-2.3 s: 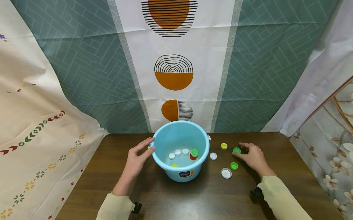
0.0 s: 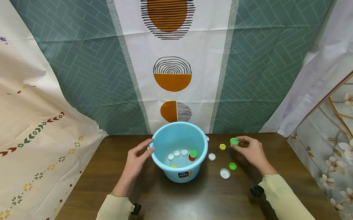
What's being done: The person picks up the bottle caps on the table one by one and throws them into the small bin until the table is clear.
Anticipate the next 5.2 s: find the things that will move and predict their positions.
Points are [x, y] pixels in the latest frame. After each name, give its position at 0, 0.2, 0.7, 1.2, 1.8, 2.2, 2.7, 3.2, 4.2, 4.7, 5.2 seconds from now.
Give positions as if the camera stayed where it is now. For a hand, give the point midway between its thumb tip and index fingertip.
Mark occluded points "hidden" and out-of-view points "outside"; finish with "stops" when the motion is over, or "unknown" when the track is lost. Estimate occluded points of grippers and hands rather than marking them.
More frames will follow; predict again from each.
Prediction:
green bottle cap: [234, 142] [231, 139] [224, 132] [210, 128] [195, 128] [187, 130] [178, 132] [171, 136] [184, 160] stops
right hand: [232, 143] [230, 139] [222, 133] [208, 129] [193, 129] [186, 131] [176, 135] [168, 137] [167, 139] [170, 137] [187, 131]

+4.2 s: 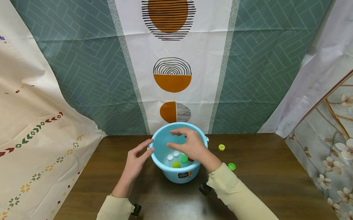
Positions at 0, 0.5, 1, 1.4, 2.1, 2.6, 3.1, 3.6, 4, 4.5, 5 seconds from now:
right hand: [167, 140] [170, 138] [187, 132] [205, 132] [227, 142] [233, 151] [232, 160] [231, 164] [230, 166] [229, 167] [231, 164]

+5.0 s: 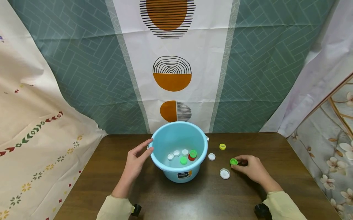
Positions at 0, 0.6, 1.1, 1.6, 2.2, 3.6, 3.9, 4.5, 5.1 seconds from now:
lime green bottle cap: [234, 162] [230, 154] [225, 147] [220, 141] [211, 132] [179, 131] [175, 131] [172, 133] [178, 165]
right hand: [231, 164] [228, 155] [223, 148] [218, 142] [209, 134] [177, 133] [172, 133] [170, 136] [168, 136]

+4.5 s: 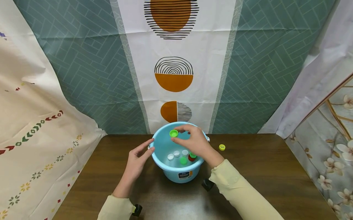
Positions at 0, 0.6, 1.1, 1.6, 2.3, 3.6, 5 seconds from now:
lime green bottle cap: [174, 133] [179, 165] stops
right hand: [171, 136] [170, 136] [177, 133] [196, 131] [215, 140] [222, 165] [221, 176]

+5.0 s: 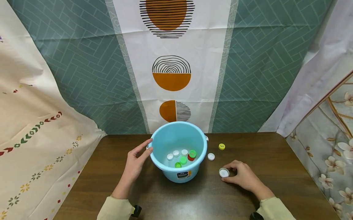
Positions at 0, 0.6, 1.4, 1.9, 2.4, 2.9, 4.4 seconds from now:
large white bottle cap: [224, 173] [225, 166] [226, 154] [223, 139] [213, 130] [199, 127] [171, 132]
right hand: [221, 175] [223, 167] [225, 155] [221, 140] [211, 131] [197, 128] [169, 133]

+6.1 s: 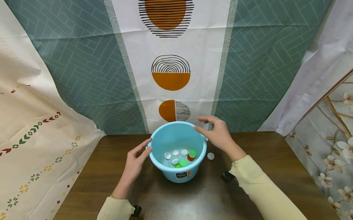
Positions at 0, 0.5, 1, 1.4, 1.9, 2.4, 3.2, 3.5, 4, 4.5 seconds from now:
yellow bottle cap: [221, 146] [221, 146] [221, 146] [221, 146] [221, 146] [221, 145] [221, 146] [223, 145] [227, 145] [226, 139]
right hand: [195, 123] [217, 124] [223, 131] [221, 138] [218, 143] [219, 146] [220, 148] [222, 148] [225, 146] [224, 139]

